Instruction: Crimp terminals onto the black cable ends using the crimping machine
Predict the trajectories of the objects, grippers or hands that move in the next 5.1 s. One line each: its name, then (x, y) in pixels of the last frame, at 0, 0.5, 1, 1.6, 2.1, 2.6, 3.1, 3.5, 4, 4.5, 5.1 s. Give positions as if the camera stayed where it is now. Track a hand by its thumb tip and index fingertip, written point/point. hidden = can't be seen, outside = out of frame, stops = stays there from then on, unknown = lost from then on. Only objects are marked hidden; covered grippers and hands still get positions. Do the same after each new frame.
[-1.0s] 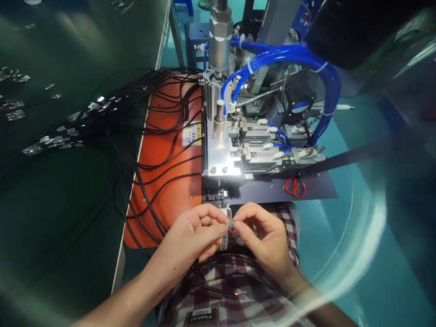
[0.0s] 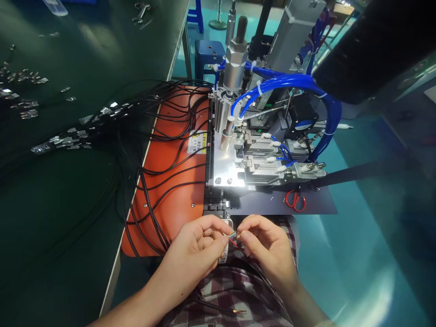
black cable with stripped coloured wire ends: (230, 236) (231, 236) (232, 238) (234, 246) (236, 257) (235, 245) (234, 243) (235, 247) (232, 244) (235, 243) (235, 246)
left hand: (236, 236)/(233, 237) (236, 235)/(231, 236) (239, 237)/(231, 238) (237, 247)/(231, 237) (239, 259)/(230, 264) (239, 249)/(229, 254) (237, 243)/(229, 252) (239, 247)/(232, 255) (238, 245)/(230, 250) (239, 245)/(231, 250) (241, 250)/(232, 253)
right hand: (240, 232)/(239, 235) (237, 232)/(238, 239) (238, 232)/(239, 239) (235, 235)/(235, 245) (238, 245)/(240, 257) (244, 238)/(243, 241) (239, 243)/(241, 252) (243, 240)/(242, 245) (239, 247)/(236, 253) (247, 240)/(246, 246) (241, 243)/(242, 249)

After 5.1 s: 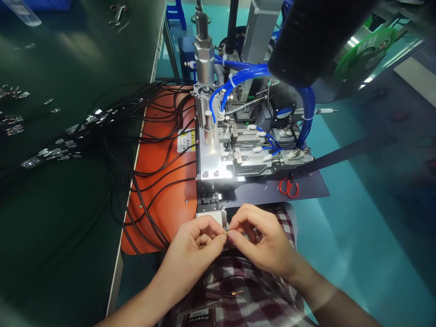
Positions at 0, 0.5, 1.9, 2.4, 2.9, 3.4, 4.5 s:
right hand: (232, 231)/(232, 236) (237, 233)/(234, 236) (237, 240)/(235, 239) (234, 235)/(238, 242) (233, 235)/(234, 239) (231, 225)/(234, 235) (229, 229)/(231, 237)

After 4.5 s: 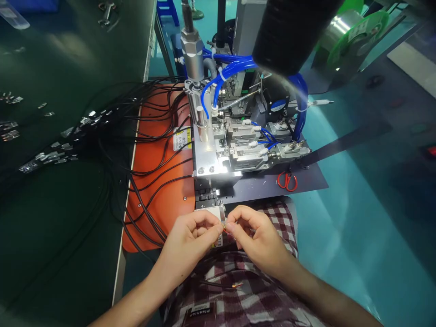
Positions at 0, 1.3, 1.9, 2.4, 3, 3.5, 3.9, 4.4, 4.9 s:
black cable with stripped coloured wire ends: (224, 226) (216, 192) stops
left hand: (229, 225)/(222, 235) (205, 198)/(216, 194) (204, 199)/(215, 193) (202, 200)/(215, 193) (204, 199)/(215, 195) (205, 200)/(215, 194) (205, 199)/(216, 193) (205, 198)/(214, 196) (200, 203)/(211, 194)
right hand: (227, 223)/(229, 231) (220, 190)/(222, 196) (220, 189)/(223, 195) (221, 190)/(224, 197) (222, 189)/(221, 194) (224, 190)/(221, 196) (224, 189)/(223, 194) (220, 189)/(218, 194) (224, 189)/(224, 195)

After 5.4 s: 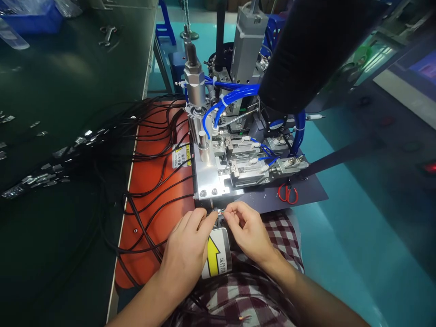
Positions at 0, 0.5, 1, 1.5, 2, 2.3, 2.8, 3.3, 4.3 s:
black cable with stripped coloured wire ends: (219, 213) (222, 213) (218, 211) (217, 212) (210, 219) (195, 225) (194, 223) (189, 230) (181, 195)
left hand: (204, 227)/(217, 215) (206, 227)/(219, 214) (207, 222)/(218, 213) (205, 227)/(215, 215) (196, 238)/(207, 220) (169, 258)/(179, 229) (162, 254)/(180, 225) (166, 258)/(182, 229) (157, 218)/(174, 193)
right hand: (226, 213)/(224, 217) (228, 213)/(227, 217) (224, 206)/(225, 214) (222, 206)/(225, 216) (221, 211)/(223, 220) (222, 212)/(223, 218) (223, 214)/(225, 216) (253, 231)/(253, 229) (258, 239)/(259, 239)

